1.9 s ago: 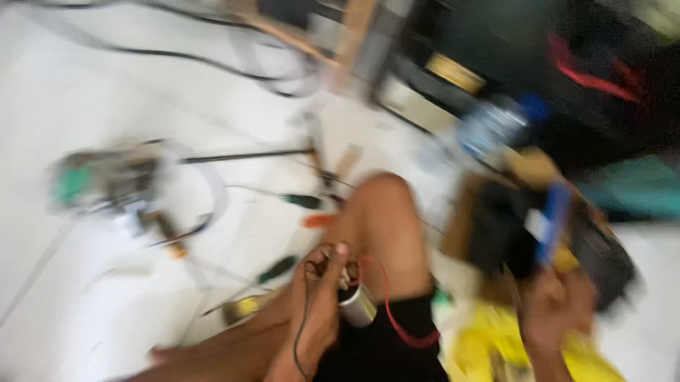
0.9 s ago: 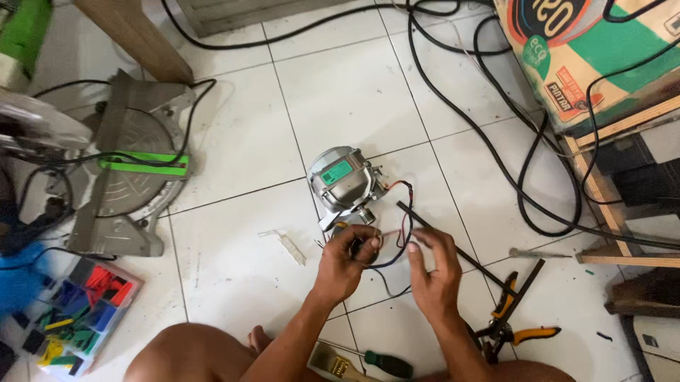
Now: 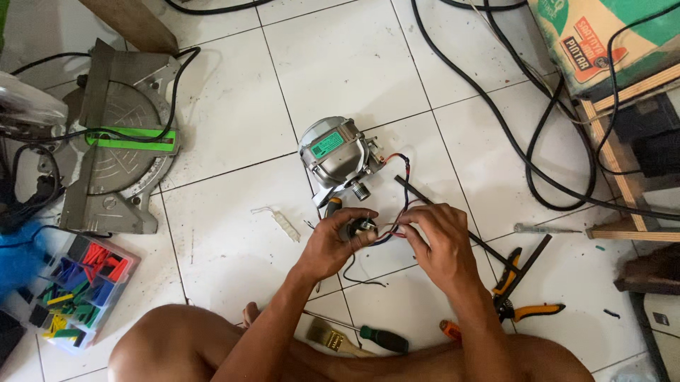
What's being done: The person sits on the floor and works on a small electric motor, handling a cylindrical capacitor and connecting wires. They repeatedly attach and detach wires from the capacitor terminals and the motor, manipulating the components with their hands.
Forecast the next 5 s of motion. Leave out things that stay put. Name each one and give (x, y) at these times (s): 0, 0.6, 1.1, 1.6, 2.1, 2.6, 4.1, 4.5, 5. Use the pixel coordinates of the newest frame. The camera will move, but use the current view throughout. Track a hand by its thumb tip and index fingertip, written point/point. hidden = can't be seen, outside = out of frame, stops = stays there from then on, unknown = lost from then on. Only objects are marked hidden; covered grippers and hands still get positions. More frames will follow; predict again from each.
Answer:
silver cylindrical capacitor with wires: (360, 230) (360, 216) (365, 223) (360, 228) (363, 231) (366, 229) (361, 226) (358, 223) (357, 222)
left hand: (375, 236)/(374, 215) (374, 236)/(366, 201) (379, 242)/(375, 206) (373, 246)/(371, 210) (374, 253)/(376, 218) (377, 248)/(378, 211) (374, 242)/(374, 212) (373, 239)/(368, 209) (375, 241)/(368, 210)
right hand: (402, 226)/(400, 223) (404, 202)/(402, 207) (418, 179)/(414, 194) (454, 161)/(449, 173) (400, 198)/(392, 197) (397, 193)/(393, 193) (419, 183)/(419, 181) (402, 193)/(400, 189) (417, 184)/(411, 195)

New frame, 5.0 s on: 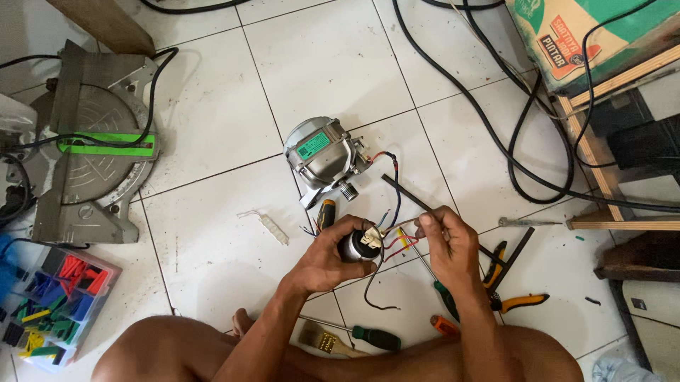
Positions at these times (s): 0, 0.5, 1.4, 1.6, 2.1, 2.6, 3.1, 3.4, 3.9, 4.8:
silver cylindrical capacitor with wires: (359, 245) (357, 244) (365, 247) (368, 245) (417, 227) (394, 238) (400, 226) (402, 231) (369, 226) (348, 219)
left hand: (374, 269)/(373, 235) (373, 265)/(368, 235) (357, 217)/(379, 233) (354, 217)/(376, 229) (381, 241)/(362, 244) (382, 252)/(377, 210) (394, 259)/(375, 215) (388, 254)/(382, 219) (370, 250)/(364, 208) (331, 237)/(336, 189)
right hand: (429, 217)/(421, 227) (422, 222)/(422, 235) (358, 297)/(377, 238) (361, 271)/(377, 229) (455, 230)/(426, 208) (431, 233)/(410, 229) (426, 229)/(381, 219) (426, 234)/(389, 225) (389, 257)/(374, 228) (365, 282)/(376, 236)

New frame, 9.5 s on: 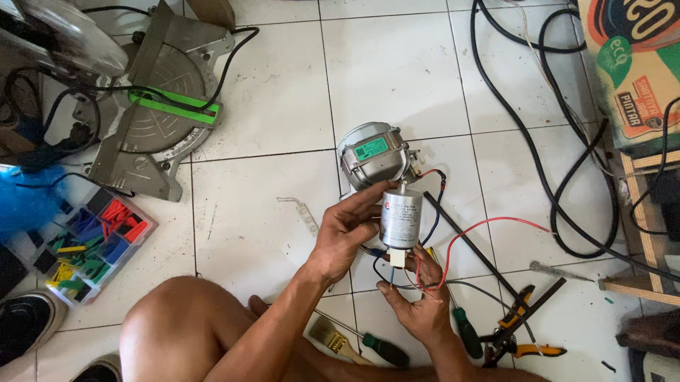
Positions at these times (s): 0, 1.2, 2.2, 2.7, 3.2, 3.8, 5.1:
left hand: (378, 231)/(390, 185) (390, 233)/(393, 188) (391, 235)/(394, 188) (391, 235)/(393, 188) (390, 235)/(394, 187) (389, 233)/(395, 186) (384, 219)/(383, 188)
right hand: (382, 287)/(415, 249) (386, 283)/(414, 244) (386, 281)/(418, 243) (386, 280)/(417, 244) (387, 280)/(418, 244) (386, 279)/(420, 244) (385, 271)/(412, 236)

